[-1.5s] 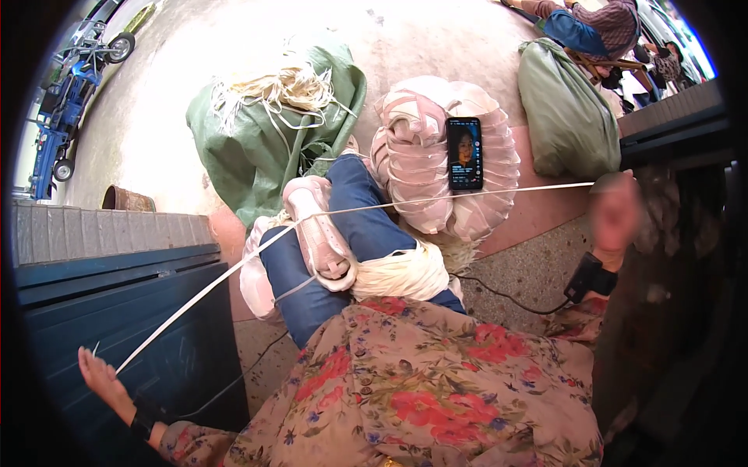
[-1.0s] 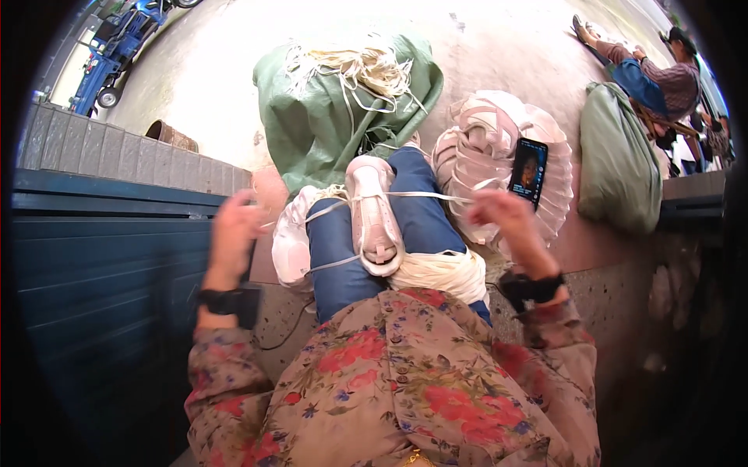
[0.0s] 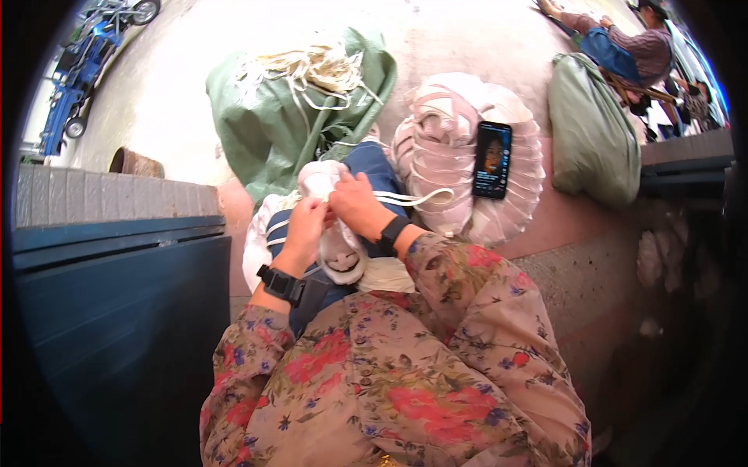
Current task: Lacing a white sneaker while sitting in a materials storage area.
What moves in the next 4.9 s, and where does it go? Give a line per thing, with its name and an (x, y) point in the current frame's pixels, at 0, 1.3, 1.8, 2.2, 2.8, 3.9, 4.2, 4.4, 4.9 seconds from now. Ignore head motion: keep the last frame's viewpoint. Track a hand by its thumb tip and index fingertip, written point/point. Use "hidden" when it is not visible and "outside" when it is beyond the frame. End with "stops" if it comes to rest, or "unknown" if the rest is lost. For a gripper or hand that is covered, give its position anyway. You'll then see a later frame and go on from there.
flat white shoelace: (328, 202) (333, 200) (330, 203) (321, 206) (327, 203) (331, 206) (330, 208) (331, 209) (330, 218)
left hand: (325, 203)/(332, 205) (311, 210)/(310, 212) (327, 220)/(315, 214) (310, 224)/(313, 216) (319, 221)/(316, 215) (327, 238)/(324, 222) (338, 237)/(338, 229) (387, 301)/(390, 295) (339, 239)/(336, 229)
right hand: (337, 205)/(338, 206) (351, 213)/(352, 208) (349, 209)/(344, 202) (341, 220)/(340, 217) (333, 242)/(338, 236) (353, 241)/(354, 239) (353, 221)/(355, 221) (365, 211)/(361, 212) (345, 233)/(341, 234)

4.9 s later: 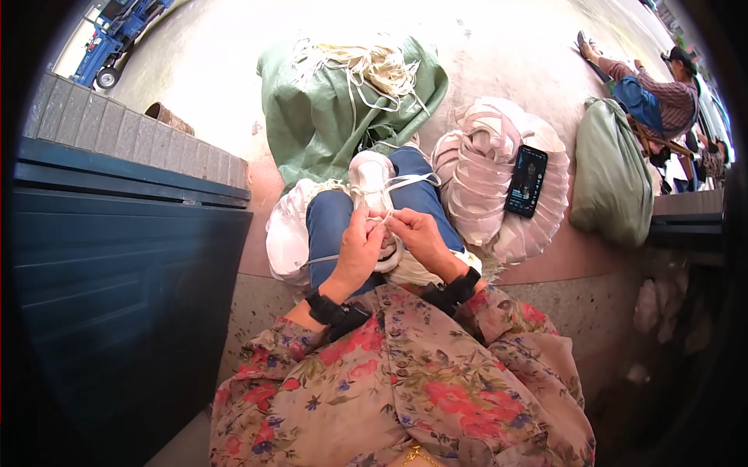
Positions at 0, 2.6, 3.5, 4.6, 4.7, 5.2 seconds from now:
flat white shoelace: (376, 203) (398, 186) (372, 196) stops
left hand: (382, 225)/(381, 215) (358, 172)/(364, 171) (234, 188)/(234, 190) (351, 207)/(350, 205) (357, 206)/(355, 203) (366, 222)/(354, 213)

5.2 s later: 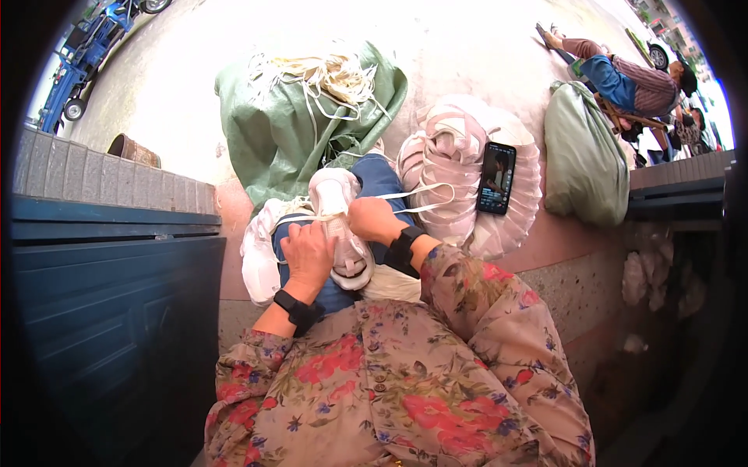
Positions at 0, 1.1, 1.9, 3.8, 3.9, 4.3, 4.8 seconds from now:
flat white shoelace: (337, 216) (336, 215) (347, 209) hidden (348, 226) (345, 216) (335, 215)
left hand: (333, 241)/(320, 233) (320, 237)/(319, 225) (340, 183)/(342, 179) (343, 190)/(342, 186) (319, 193)/(319, 187) (315, 211)/(319, 200) (318, 221)/(315, 219)

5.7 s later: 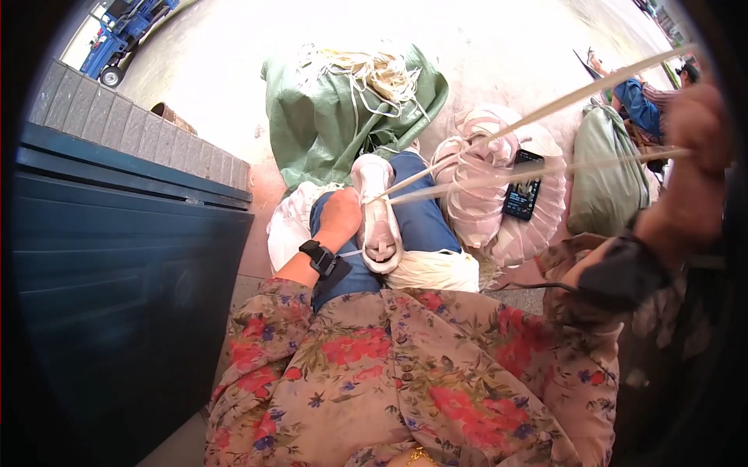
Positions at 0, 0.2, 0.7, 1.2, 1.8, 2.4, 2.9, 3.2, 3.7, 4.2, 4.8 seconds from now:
left hand: (353, 193)/(351, 196) (353, 194)/(351, 195) (336, 178)/(338, 186) (151, 149)/(166, 145) (356, 221)/(356, 225) (351, 217)/(349, 217) (352, 212)/(349, 219) (358, 210)/(354, 216) (365, 215)/(355, 217) (358, 222)/(358, 218) (368, 178)/(368, 176)

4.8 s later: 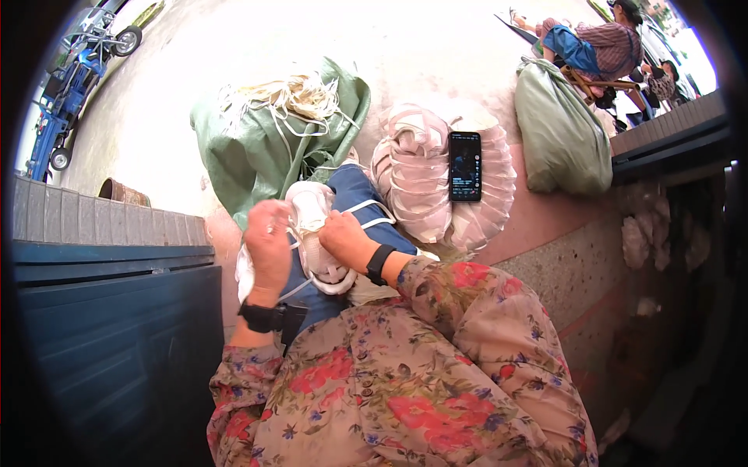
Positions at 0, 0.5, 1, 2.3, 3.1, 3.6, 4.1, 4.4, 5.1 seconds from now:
flat white shoelace: (311, 226) (318, 229) (319, 230) (318, 231) (324, 230) (329, 227) (319, 232) (321, 231) (310, 229)
left hand: (290, 215)/(290, 212) (313, 243)/(312, 239) (311, 251)/(311, 249) (318, 243)/(316, 240) (312, 227)/(311, 222) (326, 225)/(321, 227) (313, 228)/(314, 232) (313, 227)/(312, 230) (309, 226)/(308, 226)
right hand: (331, 242)/(331, 241) (338, 230)/(332, 229) (337, 200)/(344, 199) (329, 238)/(324, 224) (354, 216)/(353, 216) (344, 230)/(344, 230) (332, 236)/(334, 236) (331, 236)/(332, 238) (319, 242)/(320, 242)

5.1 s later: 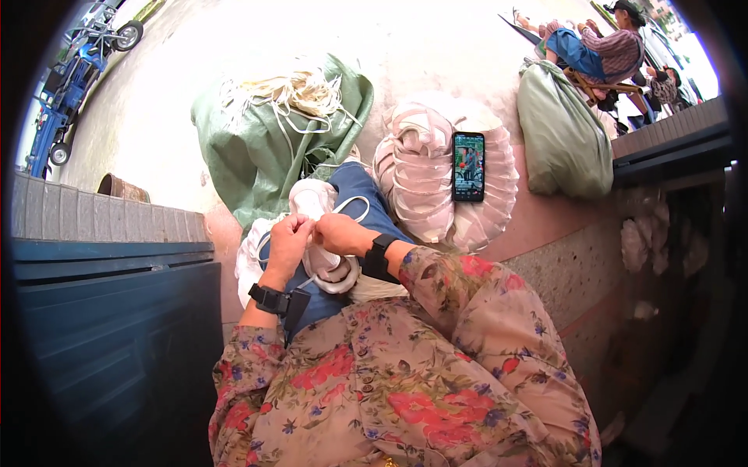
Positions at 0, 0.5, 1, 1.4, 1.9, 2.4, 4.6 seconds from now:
left hand: (313, 223)/(312, 222) (307, 252)/(305, 249) (305, 255)/(304, 244) (304, 255)/(307, 243) (264, 255)/(260, 256) (272, 237)/(268, 227) (326, 245)/(315, 237)
right hand: (323, 239)/(323, 239) (323, 238)/(319, 235) (319, 237)/(318, 234) (320, 237)/(316, 232) (322, 221)/(328, 228) (360, 221)/(353, 225) (418, 183)/(420, 173)

